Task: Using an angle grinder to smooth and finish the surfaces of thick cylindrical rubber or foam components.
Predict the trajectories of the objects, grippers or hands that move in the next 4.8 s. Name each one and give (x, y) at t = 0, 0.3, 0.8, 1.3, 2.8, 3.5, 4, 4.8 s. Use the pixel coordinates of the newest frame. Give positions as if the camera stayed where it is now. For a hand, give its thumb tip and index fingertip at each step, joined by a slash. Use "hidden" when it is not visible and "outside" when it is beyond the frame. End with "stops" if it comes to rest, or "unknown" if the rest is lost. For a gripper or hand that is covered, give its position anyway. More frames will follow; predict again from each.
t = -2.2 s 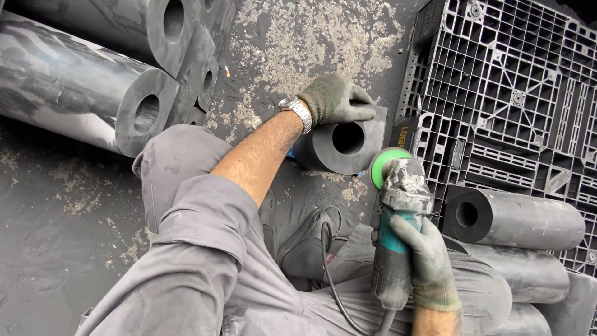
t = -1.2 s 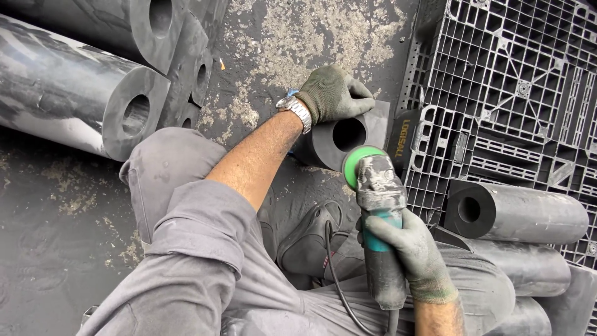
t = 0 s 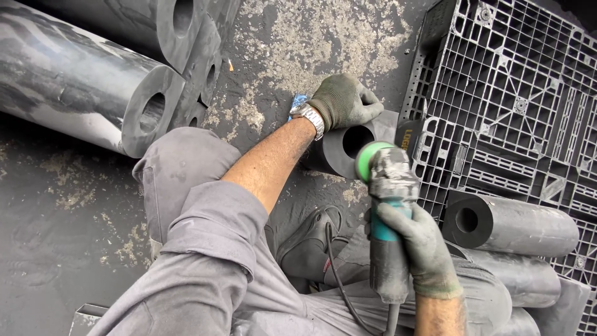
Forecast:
teal angle grinder with green disc: (390, 215) (401, 213) (389, 215) (430, 236) (390, 233) (395, 232) (412, 226) (378, 214)
left hand: (379, 108)/(374, 106) (379, 110)/(374, 106) (380, 107)/(373, 105) (362, 118)/(332, 75) (355, 135)/(377, 90) (353, 132)/(377, 89) (352, 134)/(376, 92) (358, 135)/(373, 92)
right hand: (388, 204)/(379, 203) (403, 203)/(394, 203) (390, 205)/(382, 203) (436, 226)/(419, 219) (388, 225)/(378, 220) (387, 228)/(377, 223) (417, 218)/(403, 215) (375, 210)/(368, 208)

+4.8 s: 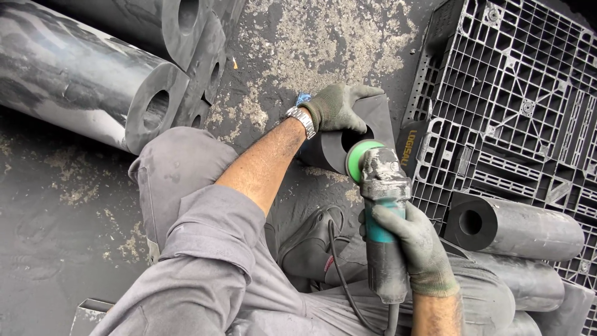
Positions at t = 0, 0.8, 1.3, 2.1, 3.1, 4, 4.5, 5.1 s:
teal angle grinder with green disc: (383, 215) (399, 207) (400, 211) (407, 214) (410, 218) (403, 217) (404, 210) (399, 204)
left hand: (363, 135)/(380, 91) (376, 116)/(381, 91) (377, 116)/(380, 92) (377, 116)/(379, 92) (376, 114)/(380, 93) (376, 113)/(381, 91) (376, 110)/(380, 92) (376, 106)/(380, 90)
right hand: (381, 210)/(373, 208) (402, 197)/(389, 195) (402, 201)/(389, 202) (407, 203)/(394, 199) (412, 209)/(398, 206) (408, 207)/(391, 203) (413, 199)/(398, 193) (407, 190)/(395, 188)

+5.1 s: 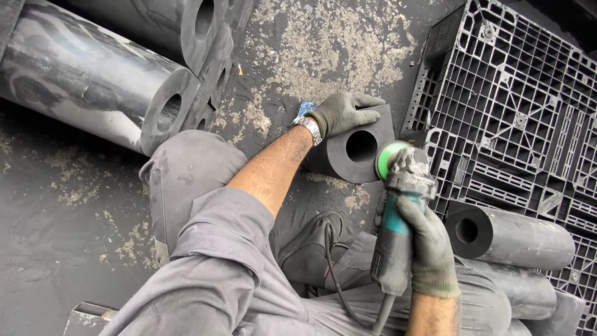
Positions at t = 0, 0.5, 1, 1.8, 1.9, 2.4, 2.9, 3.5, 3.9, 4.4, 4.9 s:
teal angle grinder with green disc: (400, 213) (395, 208) (393, 195) (425, 261) (427, 262) (430, 272) (411, 253) (405, 245) (399, 233) (316, 179) (302, 163)
black D-shaped rubber block with bore: (351, 146) (350, 145) (347, 146) (374, 159) (373, 159) (364, 155) (345, 159) (344, 150) (359, 158) (371, 146) (371, 146)
left hand: (378, 118)/(381, 103) (377, 106)/(379, 102) (375, 97)/(376, 106) (386, 189)/(367, 164) (379, 192)/(366, 161) (367, 135)/(331, 126) (307, 148)/(310, 143) (305, 113)/(288, 132) (313, 127)/(294, 129) (302, 183)/(305, 185) (297, 167)/(291, 169)
right hand: (407, 200)/(395, 197) (400, 196)/(386, 193) (393, 182)/(380, 183) (443, 248)/(420, 242) (445, 251)/(422, 245) (447, 259)/(425, 252) (425, 238)/(406, 233) (413, 230)/(396, 229) (405, 223)/(391, 216) (316, 164)/(310, 168) (306, 141)/(299, 160)

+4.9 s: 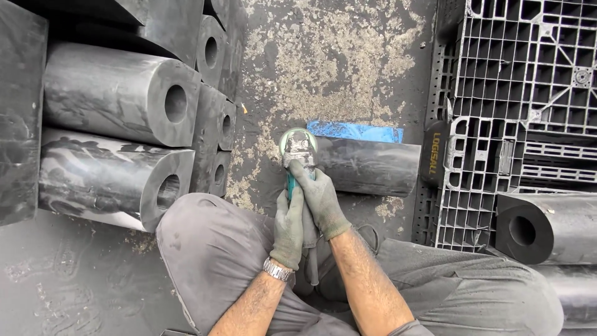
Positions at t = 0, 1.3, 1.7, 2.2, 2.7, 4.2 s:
teal angle grinder with green disc: (300, 184) (354, 194) (352, 188) (380, 185) (382, 176) (534, 280)
black D-shaped rubber block with bore: (362, 167) (362, 167) (362, 167) (362, 167) (362, 167) (335, 172)
left hand: (294, 190)/(296, 188) (357, 204)/(341, 191) (351, 196)/(340, 182) (379, 190)/(364, 179) (381, 182)/(367, 172) (388, 195)/(388, 192)
right hand: (294, 165)/(297, 180) (367, 171)/(346, 182) (360, 165)/(343, 176) (395, 162)/(371, 173) (395, 156)/(373, 170) outside/(538, 251)

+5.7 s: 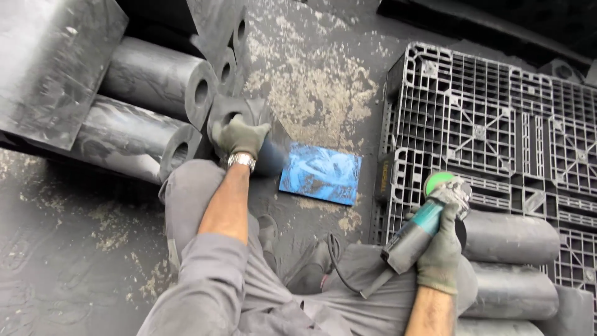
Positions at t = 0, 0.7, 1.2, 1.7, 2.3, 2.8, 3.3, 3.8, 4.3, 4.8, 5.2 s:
teal angle grinder with green disc: (426, 221) (413, 218) (327, 193) (294, 174) (313, 177) (322, 176) (342, 178) (354, 176) (365, 176) (358, 174) (365, 177)
black D-shaped rubber block with bore: (247, 135) (335, 171) (335, 163) stops
left hand: (267, 124)/(245, 126) (308, 163)/(302, 168) (312, 176)/(314, 183) (282, 168)/(293, 176) (306, 167)/(307, 180) (319, 168)/(316, 179) (340, 171)/(336, 181) (352, 169)/(345, 180) (365, 168)/(355, 179) (359, 167)/(351, 178) (365, 169)/(355, 178)
right hand: (458, 207)/(429, 204) (416, 207)/(411, 203) (327, 171)/(324, 173) (292, 151)/(288, 167) (316, 153)/(307, 168) (329, 153)/(319, 168) (353, 155)/(339, 168) (367, 153)/(351, 167) (380, 154)/(361, 168) (371, 155)/(355, 171) (382, 157)/(363, 173)

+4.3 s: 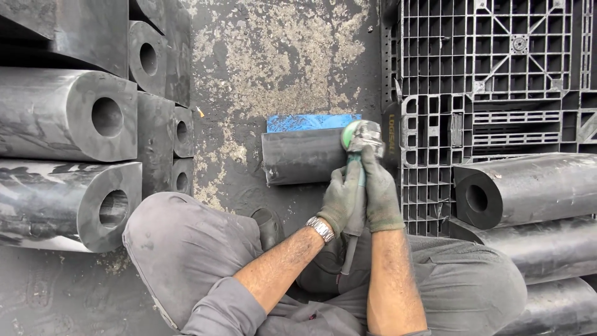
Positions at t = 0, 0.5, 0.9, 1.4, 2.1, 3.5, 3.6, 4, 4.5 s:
teal angle grinder with green disc: (357, 173) (349, 172) (359, 173) (358, 177) (435, 177) (485, 267) (482, 265) (472, 260) (466, 259)
black D-shaped rubber block with bore: (319, 156) (319, 156) (319, 156) (317, 159) (317, 155) (295, 163) (287, 168) (333, 184) (323, 161)
left hand: (355, 164)/(349, 171) (346, 167)/(342, 172) (355, 166)/(348, 170) (324, 163)/(319, 164) (321, 160)/(317, 162) (294, 144)/(265, 157) (307, 160)/(274, 166) (315, 202)/(320, 194) (327, 193)/(324, 162)
right hand: (370, 148)/(351, 161) (358, 150)/(346, 164) (373, 151)/(355, 164) (372, 153)/(352, 165) (483, 169)/(434, 156) (551, 280)/(490, 236) (542, 275)/(483, 234) (522, 267)/(479, 228) (503, 259)/(470, 226)

